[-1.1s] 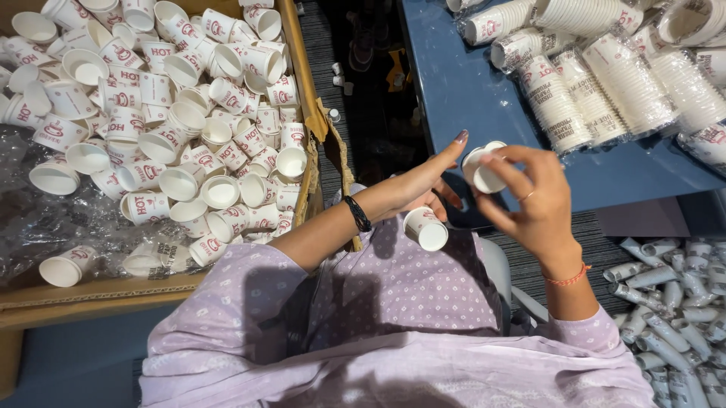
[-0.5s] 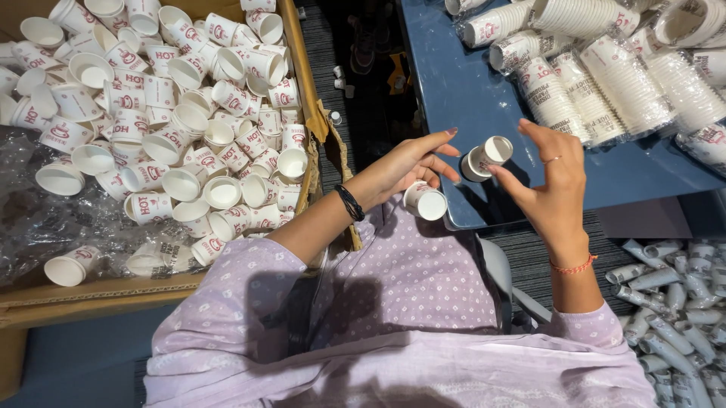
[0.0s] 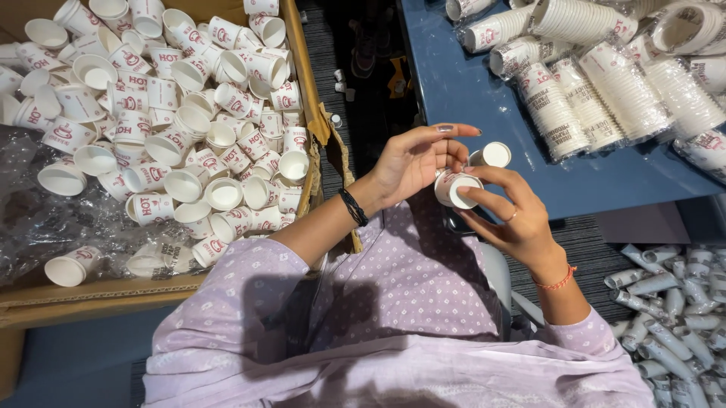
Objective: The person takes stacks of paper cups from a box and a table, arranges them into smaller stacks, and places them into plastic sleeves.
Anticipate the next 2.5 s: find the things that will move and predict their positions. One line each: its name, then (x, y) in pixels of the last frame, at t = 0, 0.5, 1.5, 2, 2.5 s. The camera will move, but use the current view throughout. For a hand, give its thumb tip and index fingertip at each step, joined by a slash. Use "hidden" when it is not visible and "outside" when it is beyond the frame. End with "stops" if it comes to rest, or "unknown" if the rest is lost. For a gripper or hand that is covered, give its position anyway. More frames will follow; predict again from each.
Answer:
white paper cup with red print: (458, 189) (499, 148) (480, 155) stops
white paper cup with red print: hidden hidden (272, 63) (276, 64) (247, 50)
left hand: (439, 127)/(478, 135) (420, 98)/(453, 83) (247, 79)/(254, 43) (270, 87)/(281, 79) (237, 57)/(233, 40)
right hand: (457, 213)/(463, 188) (494, 166)/(513, 142) (503, 157)/(531, 129) (508, 157)/(536, 127) (514, 151)/(544, 124)

